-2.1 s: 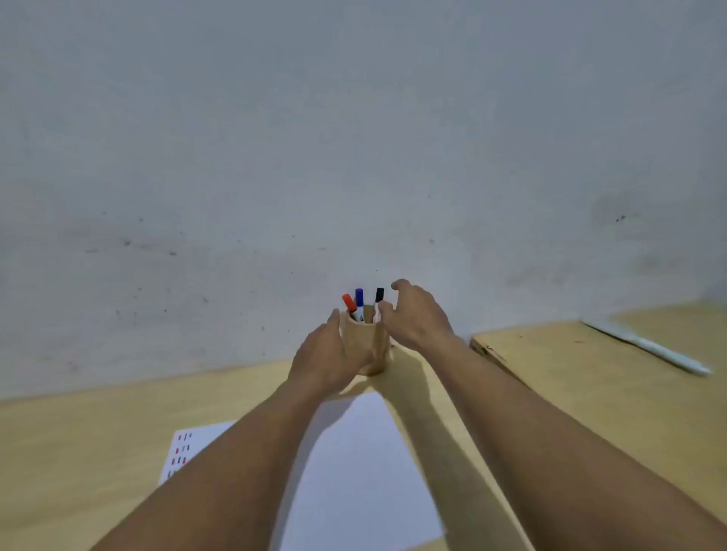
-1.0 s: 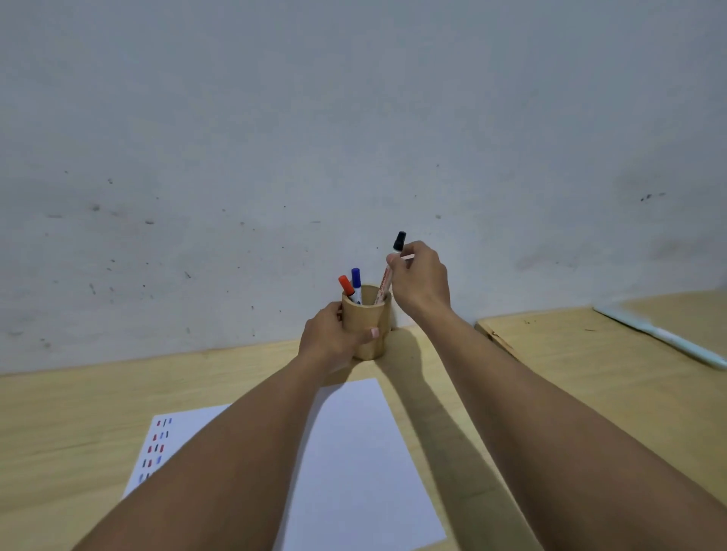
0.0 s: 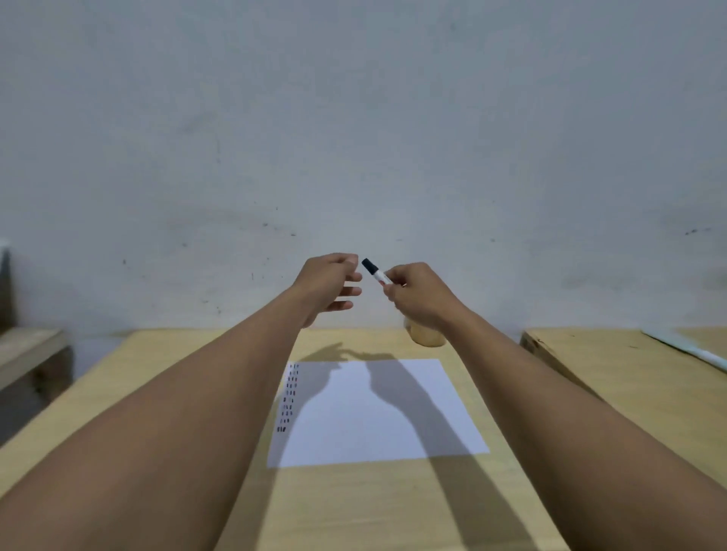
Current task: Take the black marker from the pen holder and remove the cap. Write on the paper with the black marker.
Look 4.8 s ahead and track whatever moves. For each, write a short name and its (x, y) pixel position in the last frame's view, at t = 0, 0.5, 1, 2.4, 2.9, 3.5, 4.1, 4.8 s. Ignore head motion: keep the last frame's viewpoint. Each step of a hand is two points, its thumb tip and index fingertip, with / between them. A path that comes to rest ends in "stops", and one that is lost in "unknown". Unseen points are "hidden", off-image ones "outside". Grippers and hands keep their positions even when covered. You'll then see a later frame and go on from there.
black marker with white barrel: (391, 286) (368, 287) (367, 271) (325, 331) (327, 355) (319, 389) (309, 396) (314, 394)
black marker cap: (369, 266) (324, 263) (321, 267) (257, 378) (252, 386) stops
left hand: (355, 260)/(362, 261) (326, 268)/(334, 270) (320, 267)/(323, 265) (256, 385)/(249, 350) (247, 429)/(254, 403) (251, 439)/(265, 406) stops
right hand: (390, 285)/(382, 292) (377, 245)/(353, 277) (344, 263)/(342, 266) (301, 333)/(300, 336) (302, 358)/(301, 364) (294, 403)/(300, 410) (286, 413)/(293, 425) (288, 408)/(292, 423)

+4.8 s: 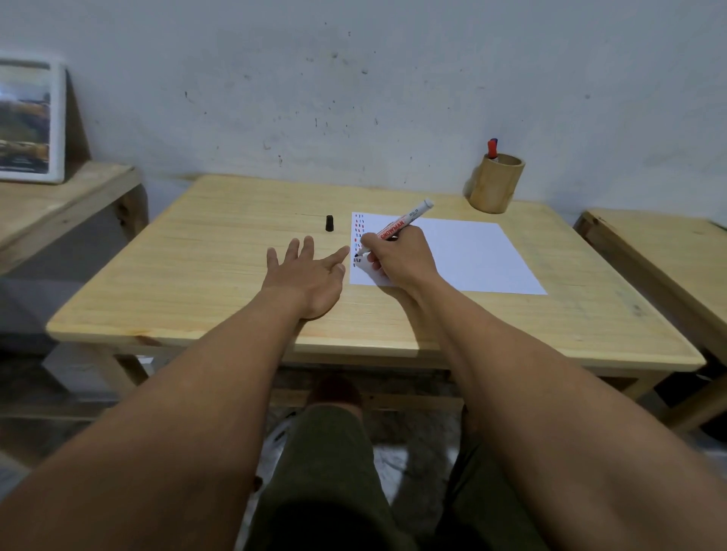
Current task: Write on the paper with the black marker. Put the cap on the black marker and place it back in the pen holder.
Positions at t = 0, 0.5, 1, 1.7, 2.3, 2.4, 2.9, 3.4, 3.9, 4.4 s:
black marker with white barrel: (395, 227) (408, 210) (414, 190) (445, 150) (439, 148) (439, 147) (452, 147) (498, 154) (533, 125) (509, 146)
black marker cap: (329, 224) (329, 224) (338, 206) (390, 148) (393, 135) (397, 131) (433, 112) (503, 99) (560, 76) (523, 112)
left hand: (337, 262)/(344, 241) (329, 228)/(317, 206) (331, 203)/(339, 197) (383, 137)/(390, 138) (387, 125)/(395, 122) (391, 122)/(398, 122) (430, 100)/(429, 98) (497, 86)/(497, 70) (497, 180)/(472, 144) (514, 182)/(492, 165)
right hand: (368, 240)/(369, 254) (376, 217)/(379, 222) (398, 190)/(395, 197) (436, 147)/(433, 151) (433, 145)/(430, 145) (435, 144)/(432, 145) (450, 150)/(447, 145) (497, 144)/(495, 143) (538, 111)/(539, 107) (514, 136)/(516, 138)

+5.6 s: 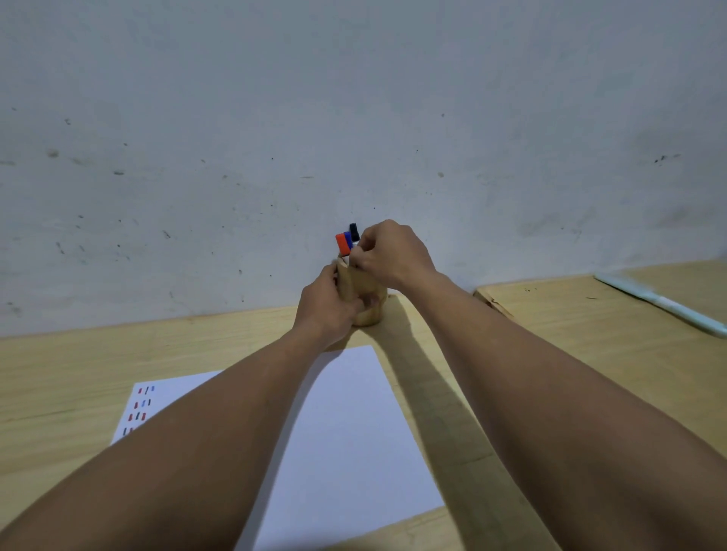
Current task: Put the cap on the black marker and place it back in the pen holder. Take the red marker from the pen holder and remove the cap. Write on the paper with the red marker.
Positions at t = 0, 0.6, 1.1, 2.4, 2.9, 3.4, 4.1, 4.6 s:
red marker with white barrel: (346, 260) (349, 254) (371, 225) (133, 215) (136, 202) (103, 275) (121, 343) (117, 401)
red marker cap: (342, 243) (348, 237) (373, 166) (69, 184) (56, 221) (18, 320) (57, 426) (28, 472)
left hand: (377, 296)/(349, 269) (376, 296)/(348, 272) (376, 295)/(339, 264) (41, 166)/(77, 170) (33, 219)/(65, 223) (11, 305)/(4, 322) (62, 451)/(66, 413) outside/(5, 484)
right hand: (356, 255)/(358, 263) (350, 250)/(361, 262) (369, 179)/(377, 193) (79, 37)/(67, 184) (49, 207)/(60, 222) (57, 280)/(68, 282) (87, 353)/(87, 353) (70, 417)/(91, 416)

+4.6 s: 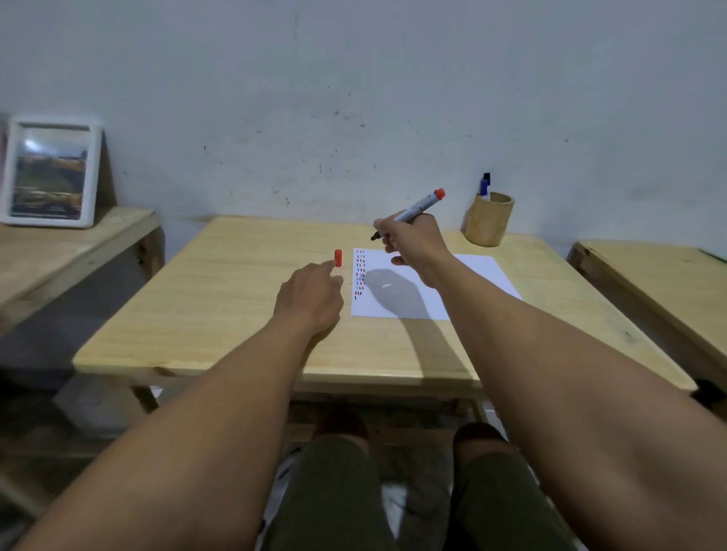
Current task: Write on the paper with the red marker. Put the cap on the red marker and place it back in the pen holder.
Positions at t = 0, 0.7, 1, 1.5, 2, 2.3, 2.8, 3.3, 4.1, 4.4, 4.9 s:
red marker with white barrel: (411, 212) (390, 266) (390, 267) (390, 267) (400, 260) (404, 244) (409, 228) (421, 205) (419, 202) (440, 206) (487, 203)
red marker cap: (337, 258) (337, 258) (337, 258) (337, 258) (337, 258) (337, 258) (341, 251) (371, 198) (398, 173) (423, 164) (483, 159)
left hand: (333, 275)/(331, 260) (343, 306)/(345, 281) (343, 307)/(346, 282) (343, 307)/(346, 281) (341, 303)/(344, 282) (331, 282)/(330, 270) (336, 254)/(341, 248) (367, 191)/(369, 189) (399, 167)/(403, 160) (422, 161)/(421, 156) (452, 165)/(451, 159)
right hand: (379, 224)/(381, 229) (366, 277)/(373, 285) (369, 279)/(373, 290) (366, 280)/(372, 291) (375, 270)/(377, 277) (384, 242)/(381, 253) (401, 227)/(397, 234) (421, 204)/(414, 207) (421, 205)/(419, 205) (436, 196)/(432, 197) (486, 189)/(485, 185)

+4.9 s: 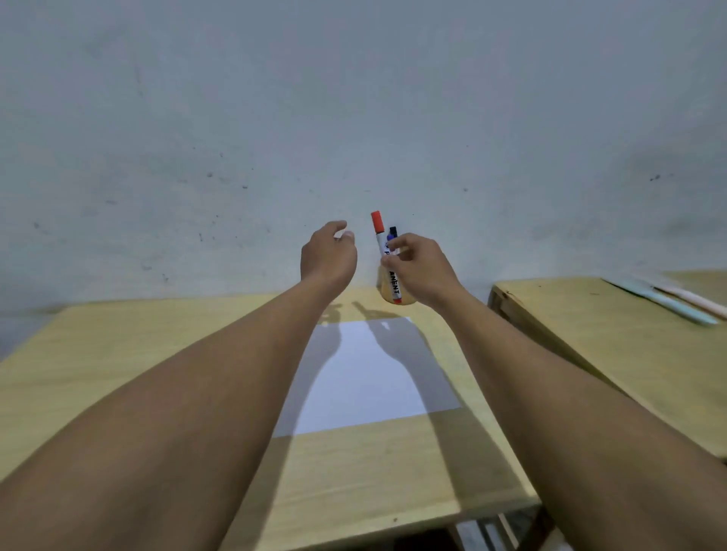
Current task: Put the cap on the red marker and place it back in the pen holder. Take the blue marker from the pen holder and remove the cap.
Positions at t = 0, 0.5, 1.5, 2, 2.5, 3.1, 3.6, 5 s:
red marker with white barrel: (390, 268) (413, 225) (404, 251) hidden hidden hidden hidden hidden
red marker cap: (377, 222) (425, 187) (402, 235) (397, 234) (397, 234) hidden hidden hidden
blue marker with white barrel: (392, 253) (392, 253) (392, 253) (394, 250) (406, 236) (390, 219) (338, 234) (296, 264)
blue marker cap: (391, 239) (391, 239) (391, 239) (392, 239) (413, 207) (368, 193) (299, 207) (218, 340)
left hand: (344, 230)/(345, 221) (404, 277)/(368, 249) (415, 274)/(392, 258) (412, 278)/(392, 261) (410, 274)/(396, 261) (340, 195)/(351, 202) (288, 202)/(295, 198) (207, 338)/(213, 329)
right hand: (385, 254)/(385, 248) (418, 212)/(420, 207) (406, 246)/(412, 247) (394, 246)/(398, 254) (414, 213)/(414, 222) (381, 193)/(375, 202) (320, 217)/(328, 219) (264, 274)/(264, 275)

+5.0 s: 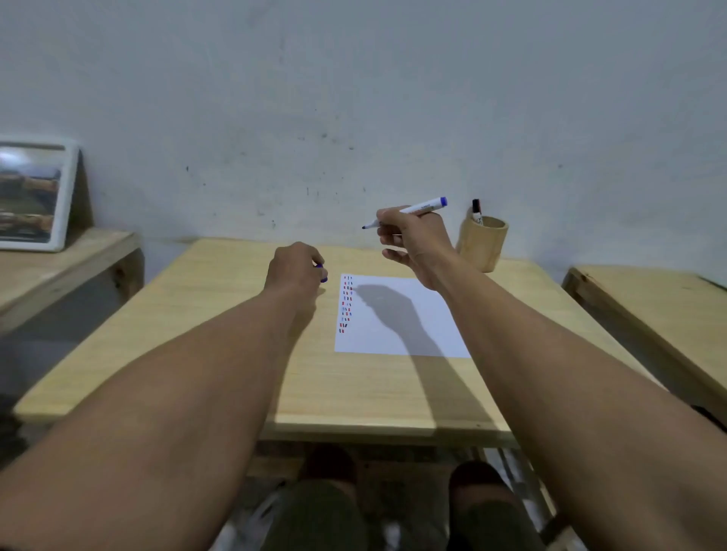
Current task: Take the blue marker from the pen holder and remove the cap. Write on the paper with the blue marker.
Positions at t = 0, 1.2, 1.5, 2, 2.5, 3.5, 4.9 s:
blue marker with white barrel: (407, 212) (382, 299) stops
blue marker cap: (324, 275) (318, 293) stops
left hand: (317, 272)/(320, 266) (326, 331)/(333, 308) (327, 334)/(334, 310) (320, 336)/(322, 307) stops
right hand: (379, 218)/(379, 219) (361, 310)/(362, 319) stops

